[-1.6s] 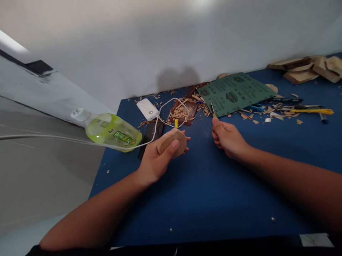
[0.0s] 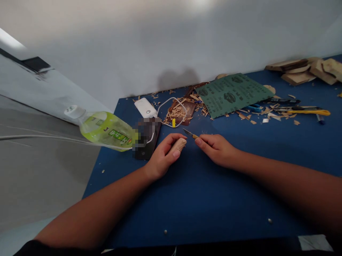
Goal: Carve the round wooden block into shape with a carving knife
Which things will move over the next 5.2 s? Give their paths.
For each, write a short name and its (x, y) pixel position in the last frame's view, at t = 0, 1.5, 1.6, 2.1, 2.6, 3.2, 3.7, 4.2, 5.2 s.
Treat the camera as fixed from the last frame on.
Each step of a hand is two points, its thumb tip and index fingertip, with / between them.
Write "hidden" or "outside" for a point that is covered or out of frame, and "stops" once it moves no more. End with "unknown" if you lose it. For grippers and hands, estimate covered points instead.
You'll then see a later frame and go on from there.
carving knife with yellow and black handle: (195, 137) (195, 138) (194, 141) (191, 152) (190, 154) (191, 150) (196, 136) (191, 149) (202, 124)
left hand: (181, 151)/(185, 139) (187, 156)/(180, 133) (187, 154)/(181, 135) (186, 157)/(181, 137) (187, 159)/(182, 139) (185, 156)/(180, 138) (186, 155)/(178, 135) (188, 157)/(181, 136) (183, 153)/(175, 135)
right hand: (195, 142)/(206, 150) (195, 140)/(206, 153) (194, 144)/(207, 156) (191, 156)/(205, 165) (190, 158)/(204, 166) (191, 153)/(205, 161) (196, 139)/(207, 150) (191, 154)/(204, 162) (198, 130)/(210, 144)

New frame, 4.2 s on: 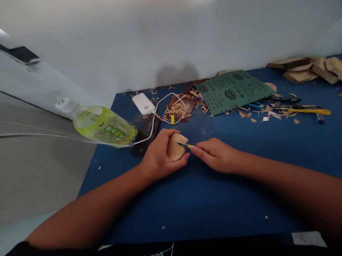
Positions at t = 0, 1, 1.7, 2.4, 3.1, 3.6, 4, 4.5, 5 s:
round wooden block: (177, 146) (170, 144) (175, 147) (173, 153) (175, 153) (174, 155) (177, 161) (176, 163) (176, 159)
carving knife with yellow and black handle: (190, 146) (202, 121) (190, 145) (197, 130) (191, 155) (195, 152) (192, 163) (194, 141) (193, 154)
left hand: (186, 154)/(180, 133) (182, 150)/(173, 132) (186, 155)/(181, 135) (181, 168)/(187, 147) (180, 162)/(189, 153) (170, 160)/(190, 160) (172, 166)/(191, 168) (170, 170)/(190, 173) (170, 165)/(191, 163)
right hand: (190, 151)/(203, 160) (198, 127)/(209, 141) (191, 151)/(203, 158) (198, 134)/(208, 144) (192, 161)/(206, 166) (198, 158)/(211, 163) (196, 171)/(208, 173) (196, 143)/(208, 153) (196, 162)/(207, 168)

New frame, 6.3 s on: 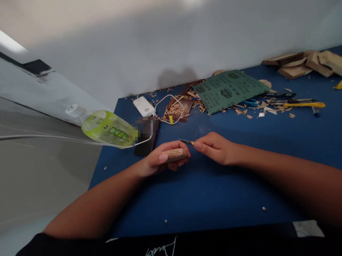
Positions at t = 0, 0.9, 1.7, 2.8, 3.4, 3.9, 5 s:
round wooden block: (175, 155) (179, 167) (174, 150) (175, 147) (171, 139) (178, 147) (181, 145)
carving knife with yellow and black handle: (193, 144) (194, 135) (188, 147) (195, 129) (194, 132) (194, 128) (194, 143)
left hand: (167, 160)/(188, 156) (174, 172)/(192, 171) (185, 154)/(183, 142) (171, 150)/(188, 143) (182, 143)/(178, 137) (186, 145)/(179, 140) (181, 157)/(184, 146)
right hand: (193, 149)/(207, 155) (194, 139)/(208, 146) (188, 151)/(200, 158) (195, 133)/(205, 143) (193, 138)/(191, 139) (195, 132)/(194, 131) (201, 156)/(194, 138)

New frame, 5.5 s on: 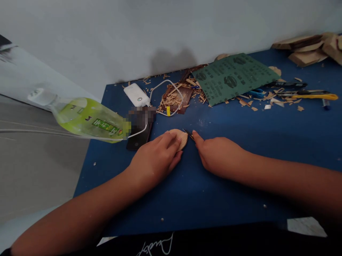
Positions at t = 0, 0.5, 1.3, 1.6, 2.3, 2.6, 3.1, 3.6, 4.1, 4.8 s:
carving knife with yellow and black handle: (193, 139) (192, 138) (193, 138) (193, 138) (194, 139) (195, 139) (197, 140) (195, 137) (195, 136) (199, 123)
left hand: (180, 153)/(183, 142) (180, 152)/(182, 142) (180, 152)/(182, 145) (179, 152)/(182, 142) (180, 153)/(182, 142) (179, 154)/(184, 142) (179, 154)/(184, 143) (180, 152)/(184, 144) (180, 153)/(183, 143) (188, 151)/(171, 124)
right hand: (205, 151)/(193, 132) (207, 153)/(191, 132) (207, 151)/(193, 132) (202, 152)/(193, 131) (211, 156)/(194, 136) (208, 151)/(198, 140) (198, 146)/(204, 147) (203, 145)/(203, 145) (197, 143)/(202, 143) (194, 126)/(193, 128)

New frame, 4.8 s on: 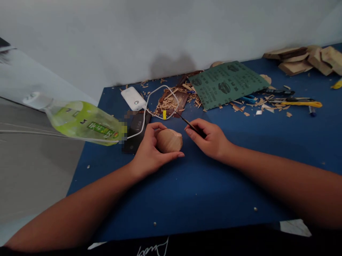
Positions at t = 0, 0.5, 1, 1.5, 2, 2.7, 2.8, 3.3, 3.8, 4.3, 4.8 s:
round wooden block: (169, 141) (164, 138) (164, 139) (165, 143) (164, 144) (163, 145) (164, 145) (156, 162) (164, 137) (163, 138) (160, 135)
carving knife with yellow and black handle: (192, 127) (187, 124) (188, 133) (185, 141) (184, 140) (184, 142) (184, 142) (190, 125) (186, 125) (184, 134) (186, 133)
left hand: (182, 154)/(165, 128) (176, 148)/(166, 137) (174, 149)/(169, 137) (177, 151)/(175, 138) (174, 150)/(174, 137) (173, 150)/(174, 139) (173, 151)/(175, 140) (164, 170)/(168, 163) (175, 144)/(169, 138) (176, 142)/(168, 137) (172, 139)/(164, 133)
right hand: (188, 131)/(187, 132) (188, 131)/(186, 131) (188, 139)/(194, 146) (186, 147)/(194, 151) (185, 146)/(195, 150) (185, 146)/(194, 150) (185, 146)/(193, 150) (190, 130)/(196, 135) (187, 134)/(187, 132) (186, 141)/(180, 137) (186, 137)/(179, 135)

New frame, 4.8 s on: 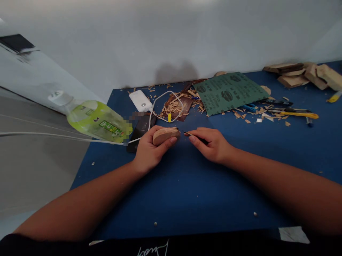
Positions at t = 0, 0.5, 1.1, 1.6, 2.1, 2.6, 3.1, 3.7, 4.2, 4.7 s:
round wooden block: (166, 136) (166, 135) (170, 149) (170, 149) (165, 143) (168, 147) (162, 140) (164, 141) (161, 139) (170, 135)
carving knife with yellow and black handle: (190, 135) (192, 131) (192, 130) (191, 131) (193, 128) (189, 130) (189, 129) (189, 130) (189, 130) (194, 122)
left hand: (178, 140)/(170, 134) (175, 137)/(170, 129) (167, 147)/(188, 130) (165, 145)/(185, 127) (160, 136)/(182, 123) (163, 142)/(185, 129) (158, 132)/(179, 123) (155, 128)/(182, 130) (151, 125)/(176, 125) (166, 135)/(176, 124)
right hand: (191, 140)/(184, 137) (194, 135)/(187, 138) (194, 133)/(191, 142) (193, 134)/(191, 142) (194, 133)/(190, 135) (191, 136)/(188, 133) (191, 134)/(189, 134) (191, 134)/(189, 133) (191, 135)/(189, 133) (196, 128)/(193, 129)

